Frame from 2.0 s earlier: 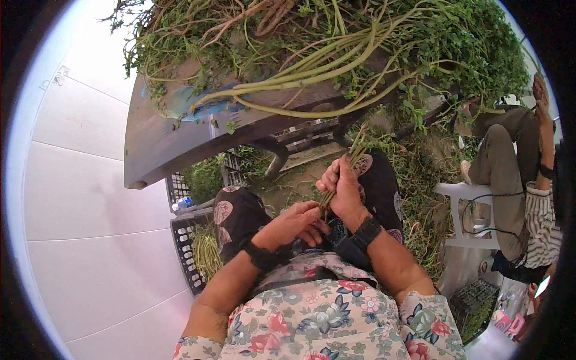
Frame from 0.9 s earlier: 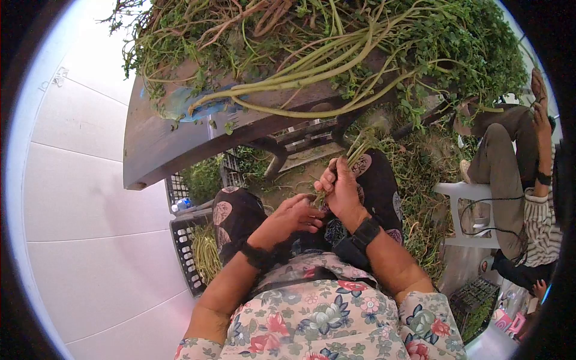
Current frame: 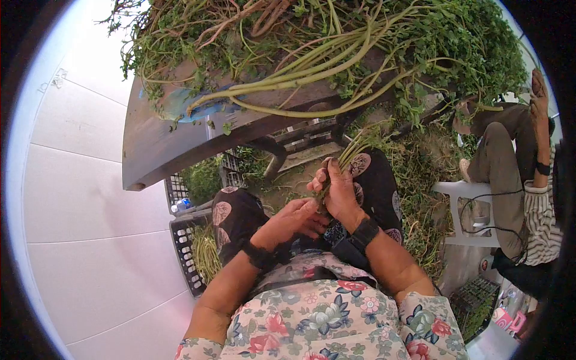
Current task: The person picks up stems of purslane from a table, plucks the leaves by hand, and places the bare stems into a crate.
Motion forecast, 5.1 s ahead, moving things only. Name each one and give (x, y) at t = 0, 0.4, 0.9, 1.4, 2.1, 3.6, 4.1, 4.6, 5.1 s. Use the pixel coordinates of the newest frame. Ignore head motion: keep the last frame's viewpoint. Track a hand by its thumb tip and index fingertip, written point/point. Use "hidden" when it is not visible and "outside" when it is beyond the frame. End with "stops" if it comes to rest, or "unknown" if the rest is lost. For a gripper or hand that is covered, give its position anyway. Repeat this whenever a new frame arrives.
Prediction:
small bunch of thin purslane stems: (337, 173) (333, 174) (329, 174) (321, 177) (286, 171) (266, 193) (266, 191) (269, 192) (278, 196)
left hand: (315, 203)/(324, 211) (311, 202)/(321, 205) (314, 203)/(319, 214) (300, 184)/(309, 181) (289, 167)/(295, 173) (261, 206)/(263, 208) (266, 204)/(270, 208) (273, 206)/(273, 207) (280, 210)/(277, 211)
right hand: (333, 159)/(324, 168) (331, 160)/(320, 170) (324, 163)/(316, 172) (311, 174)/(304, 185) (291, 223)/(287, 226) (336, 164)/(332, 169) (341, 157)/(338, 156) (313, 182)/(313, 174) (295, 201)/(294, 194)

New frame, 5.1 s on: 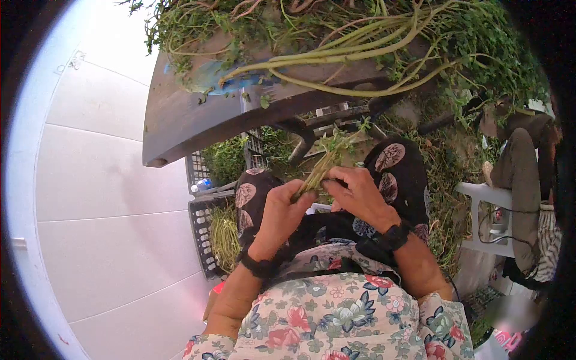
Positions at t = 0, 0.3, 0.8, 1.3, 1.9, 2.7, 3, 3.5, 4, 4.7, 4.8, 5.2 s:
small bunch of thin purslane stems: (311, 180) (314, 176) (304, 179) (302, 175) (308, 179) (307, 180) (290, 173) (297, 180) (278, 173) (284, 176) (289, 176) (273, 167)
handful of purslane leaves: hidden hidden hidden hidden hidden hidden (389, 177) hidden hidden (371, 189) (373, 181) (385, 195)
left hand: (312, 195)/(308, 195) (314, 189)/(307, 193) (306, 191)/(302, 197) (306, 185)/(302, 189) (310, 191)/(306, 193) (309, 194)/(307, 195) (292, 189)/(294, 192) (295, 193)/(296, 200) (282, 184)/(284, 194) (292, 188)/(295, 193) (296, 186)/(298, 193) (278, 173)/(283, 182)
right hand: (328, 186)/(327, 178) (333, 174)/(332, 168) (356, 165)/(353, 159) (368, 172)/(361, 167) (356, 176)/(347, 175) (369, 155)/(366, 154) (384, 161)/(377, 158) (372, 166)/(368, 167) (362, 185)/(351, 181) (363, 167)/(357, 169) (371, 158)/(366, 159) (371, 166)/(361, 163)

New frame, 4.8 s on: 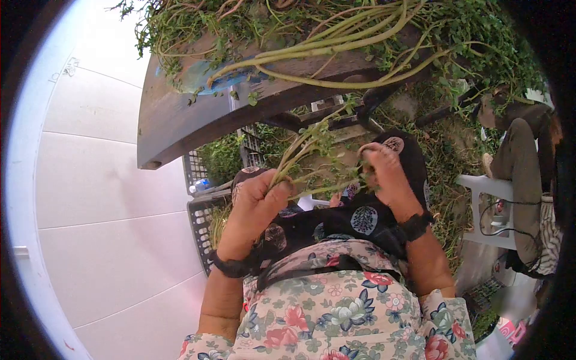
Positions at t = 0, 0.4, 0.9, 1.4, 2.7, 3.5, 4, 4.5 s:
small bunch of thin purslane stems: (281, 173) (265, 165) (253, 165) (256, 167) (309, 196) (309, 197) (309, 200) (298, 198)
handful of purslane leaves: (369, 175) (381, 190) hidden hidden hidden (410, 153) (407, 149) (404, 147)
left hand: (288, 183)/(291, 190) (270, 170)/(275, 180) (256, 166)/(265, 173) (261, 173)/(268, 180) (309, 209)/(302, 221) (305, 207)/(299, 220) (304, 212)/(298, 220) (297, 208)/(297, 220)
right hand: (366, 151)/(361, 153) (366, 160)/(355, 157) (351, 183)/(351, 181) (342, 185)/(336, 189) (347, 176)/(347, 172) (414, 138)/(406, 133) (361, 168)/(355, 157) (409, 121)/(402, 127)

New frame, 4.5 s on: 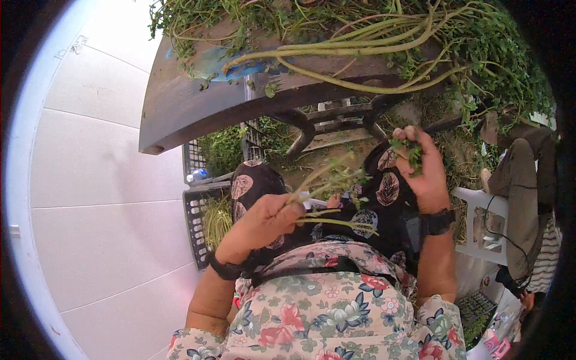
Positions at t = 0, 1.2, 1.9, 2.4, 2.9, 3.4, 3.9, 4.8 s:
small bunch of thin purslane stems: (304, 196) (295, 187) (291, 187) (309, 191) (302, 190) (308, 190) (297, 191) (291, 193)
handful of purslane leaves: (411, 155) hidden (373, 218) (366, 213) (359, 207) (368, 191) (361, 202) (383, 188)
left hand: (303, 206)/(301, 217) (294, 198)/(294, 210) (292, 195)/(296, 209) (309, 200)/(313, 212) (297, 194)/(300, 209) (304, 200)/(308, 214) (294, 199)/(299, 210) (287, 200)/(292, 210)
right hand: (418, 130)/(410, 135) (365, 178)/(360, 169) (352, 192)/(344, 186) (330, 189)/(321, 187) (345, 182)/(335, 177) (365, 164)/(354, 151) (351, 181)/(343, 177) (380, 164)/(374, 157)

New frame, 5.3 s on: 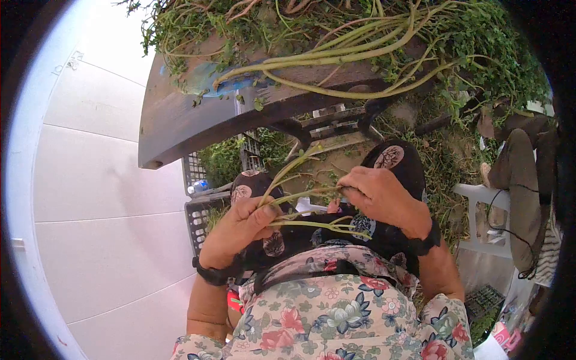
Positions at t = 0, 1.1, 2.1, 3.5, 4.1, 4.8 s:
small bunch of thin purslane stems: (277, 202) (253, 199) (182, 250) hidden hidden hidden
handful of purslane leaves: hidden (375, 169) (328, 170) (220, 220) hidden hidden
left hand: (272, 207)/(278, 214) (255, 211)/(255, 222) (166, 247)/(168, 245) (240, 227)/(225, 192) (168, 188)/(189, 186) (187, 187)/(197, 178)
right hand: (350, 193)/(344, 185) (374, 155)/(368, 150) (321, 150)/(312, 150) (211, 229)/(197, 207) (269, 207)/(263, 196) (264, 207)/(263, 195)

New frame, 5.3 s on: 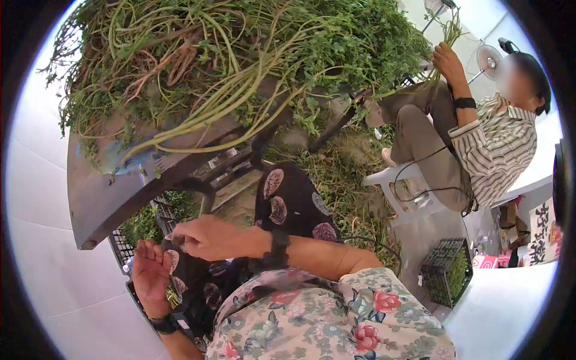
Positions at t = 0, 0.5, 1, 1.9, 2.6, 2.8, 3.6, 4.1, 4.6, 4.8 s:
long thick branching purslane plant: (216, 112) (216, 112) (216, 112) (212, 105) (203, 91) (198, 83) (206, 87) (203, 95) (193, 102) (194, 105)
left hand: (136, 253)/(142, 241) (134, 247)/(143, 241) (133, 219)/(138, 212) (156, 135)/(153, 125) (154, 115)/(160, 116) (144, 108)/(154, 119) (151, 106)/(161, 114) (143, 117)/(155, 107) (136, 148)/(139, 141) (146, 149)/(147, 140)
right hand: (185, 246)/(183, 241) (190, 236)/(181, 226) (220, 208)/(214, 204) (224, 144)/(212, 138) (204, 111)/(195, 115) (207, 86)/(192, 90) (215, 68)/(203, 92) (208, 68)/(199, 77) (206, 67)/(197, 84) (211, 64)/(198, 86)

